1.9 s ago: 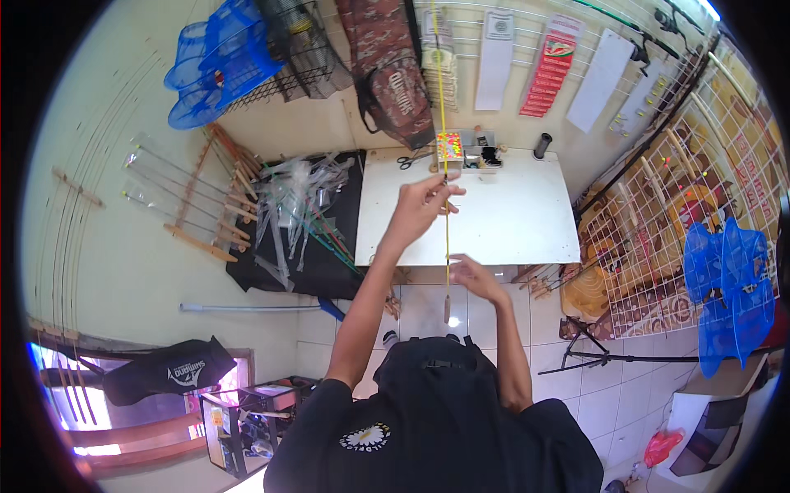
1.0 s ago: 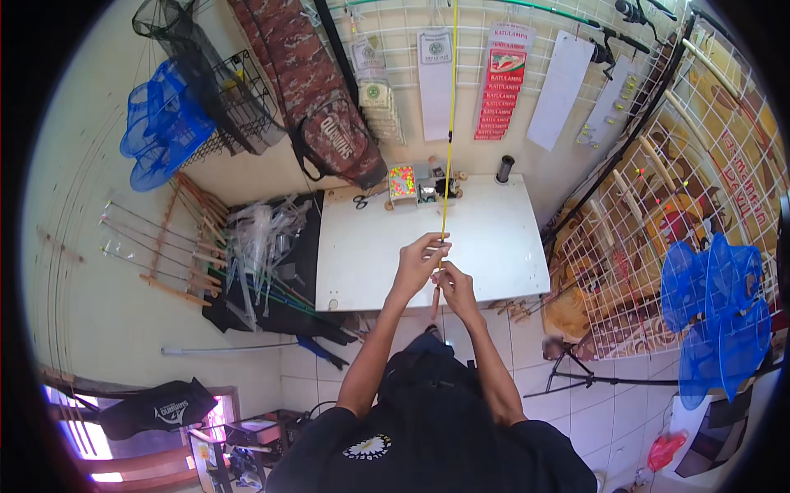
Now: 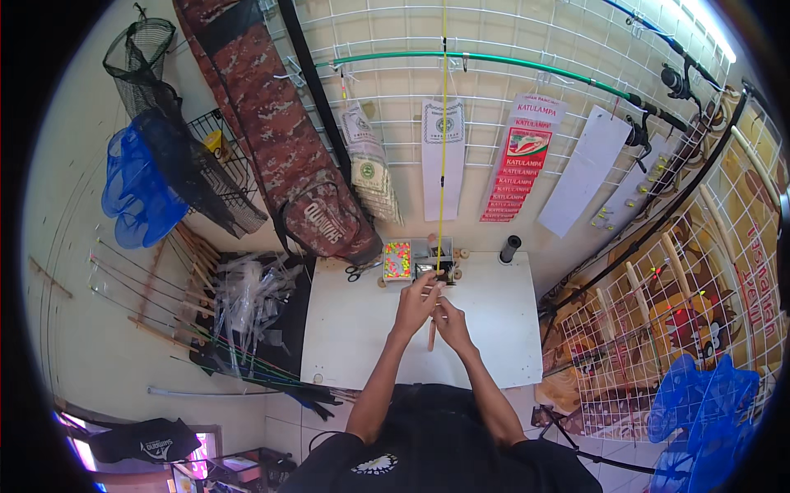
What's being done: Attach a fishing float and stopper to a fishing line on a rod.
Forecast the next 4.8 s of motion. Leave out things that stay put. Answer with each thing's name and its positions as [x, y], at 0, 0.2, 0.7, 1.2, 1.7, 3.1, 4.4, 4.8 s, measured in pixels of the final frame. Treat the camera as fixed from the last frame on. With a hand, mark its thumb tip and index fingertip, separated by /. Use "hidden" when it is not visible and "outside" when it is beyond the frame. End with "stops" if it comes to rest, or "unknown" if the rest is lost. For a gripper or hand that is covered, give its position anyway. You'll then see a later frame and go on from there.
small wooden spool of fishing line: [464, 254] [464, 254] [464, 254] [464, 254] [470, 253] [426, 288] [433, 308] [430, 301]
left hand: [439, 286]/[439, 273] [440, 292]/[437, 277] [439, 314]/[429, 290] [433, 330]/[418, 301] [420, 333]/[409, 308] [444, 323]/[437, 302] [442, 343]/[446, 324] [442, 333]/[444, 319]
right hand: [435, 310]/[434, 303] [433, 314]/[434, 305] [454, 326]/[455, 303] [462, 287]/[463, 268] [463, 280]/[462, 258] [454, 310]/[460, 299] [455, 328]/[457, 321] [463, 325]/[460, 326]

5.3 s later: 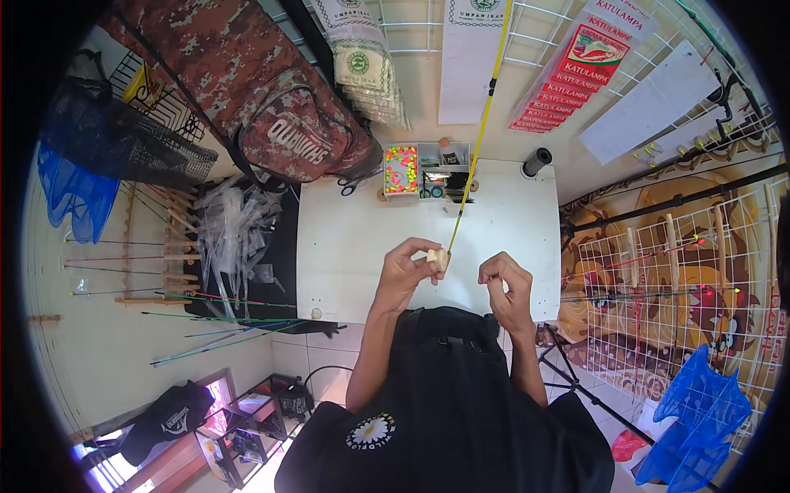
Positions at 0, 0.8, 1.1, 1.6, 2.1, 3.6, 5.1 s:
small wooden spool of fishing line: [438, 259] [437, 256] [451, 260] [454, 269] [451, 269] [457, 273] [394, 256]
thin rubber band: [483, 281] [469, 237] stops
left hand: [440, 271]/[439, 251] [441, 269]/[434, 243] [448, 275]/[446, 248] [452, 287]/[453, 257] [450, 283]/[450, 259] [454, 286]/[453, 258] [390, 268]/[385, 243]
right hand: [491, 275]/[487, 278] [477, 250]/[475, 229] [465, 263]/[464, 243] [454, 282]/[460, 258] [456, 285]/[459, 268] [469, 285]/[471, 273] [542, 242]/[545, 244]

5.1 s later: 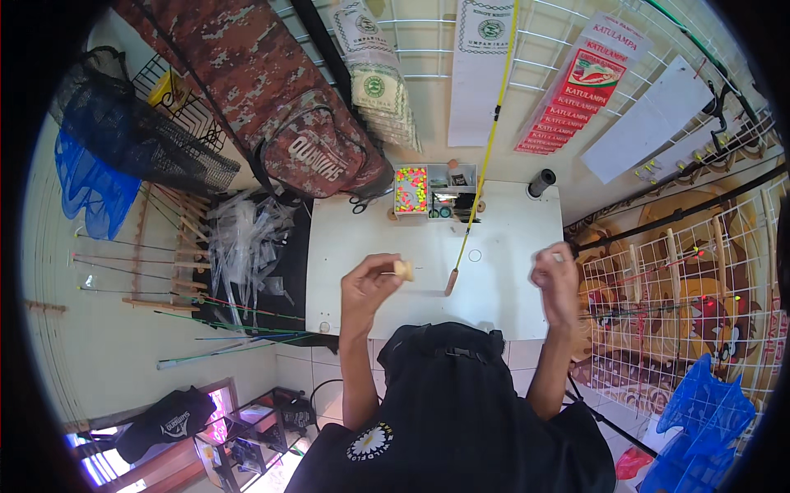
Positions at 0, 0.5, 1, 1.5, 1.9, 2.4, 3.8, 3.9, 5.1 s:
small wooden spool of fishing line: [404, 270] [418, 274] [361, 269] [326, 273] [371, 296] hidden [380, 297] stops
left hand: [399, 281]/[395, 258] [416, 288]/[413, 263] [356, 278]/[353, 259] [318, 275]/[318, 266] [375, 298]/[366, 288] [428, 265]/[419, 249] [466, 245]/[456, 221] [467, 243]/[461, 219] [471, 249]/[472, 239]
right hand: [545, 258]/[547, 260] [476, 303]/[477, 300] [572, 262]/[573, 262] [625, 268]/[623, 271] [582, 266]/[584, 268] [533, 255]/[538, 259] [479, 260]/[482, 260] [479, 260]/[483, 259] [481, 255]/[488, 255]

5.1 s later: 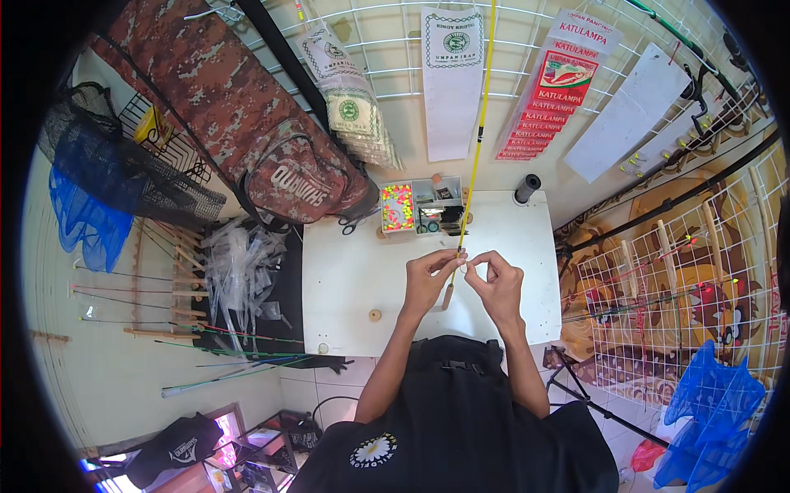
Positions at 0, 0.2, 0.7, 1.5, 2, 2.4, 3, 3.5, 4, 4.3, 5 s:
yellow fishing rod with wooden handle: [480, 138] [477, 138] [478, 139] [477, 136] [470, 137] [481, 139] [478, 142] [482, 147] [483, 151] [486, 151] [499, 155]
right hand: [470, 267]/[477, 267] [471, 269]/[477, 267] [469, 267]/[476, 266] [466, 254]/[469, 253] [463, 255]/[467, 251] [471, 254]/[477, 239] [490, 219]/[494, 216] [492, 181]/[512, 172] [503, 174]/[503, 172] [497, 172]/[496, 173] [509, 172]/[503, 175]

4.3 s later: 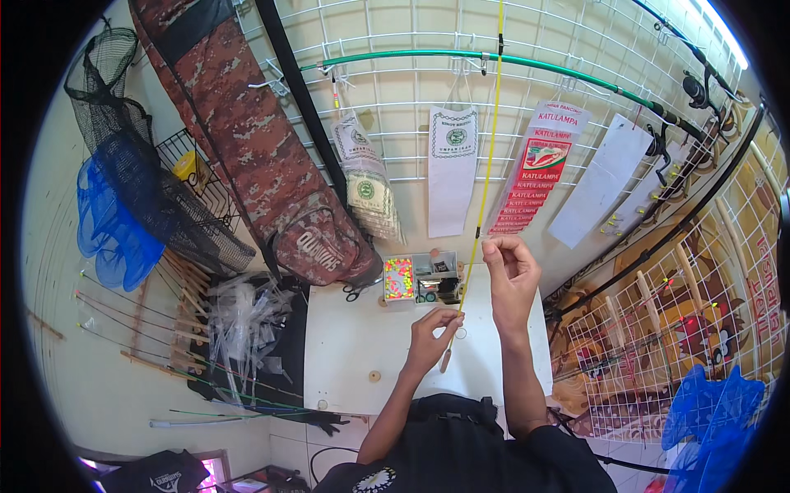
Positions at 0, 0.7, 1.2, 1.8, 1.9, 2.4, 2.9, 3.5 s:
yellow fishing rod with wooden handle: [478, 228] [488, 231] [488, 231] [491, 230] [490, 228] [504, 227] [525, 232] [521, 253]
left hand: [459, 321]/[460, 315] [463, 322]/[463, 317] [463, 323]/[463, 317] [465, 324]/[466, 316] [464, 323]/[464, 316] [467, 324]/[466, 316] [450, 312]/[450, 302] [381, 322]/[383, 314]
right hand: [486, 245]/[486, 246] [496, 244]/[491, 247] [493, 244]/[496, 242] [492, 244]/[500, 233] [491, 241]/[498, 232] [511, 238]/[507, 237] [540, 231]/[536, 227] [561, 247]/[553, 243]

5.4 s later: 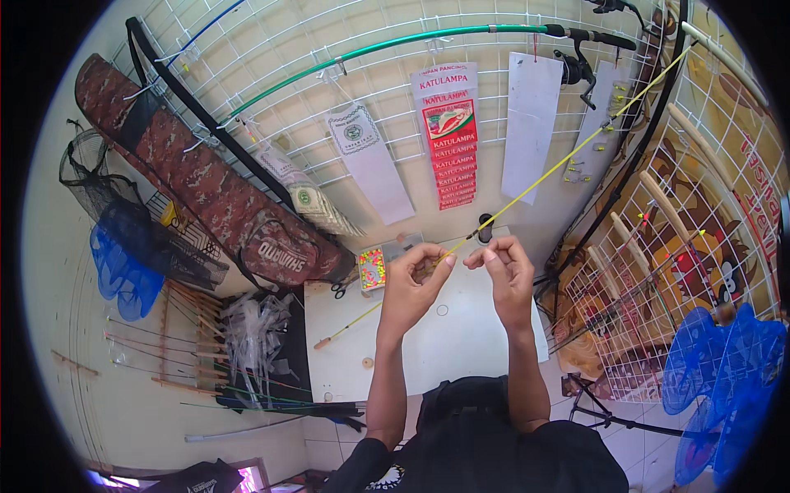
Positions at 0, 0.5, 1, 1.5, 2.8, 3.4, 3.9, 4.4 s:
right hand: [483, 254]/[481, 250] [477, 257]/[472, 246] [475, 243]/[479, 237] [480, 243]/[478, 235] [481, 245]/[508, 248] [485, 247]/[514, 250] [487, 247]/[514, 251] [491, 241]/[508, 232]

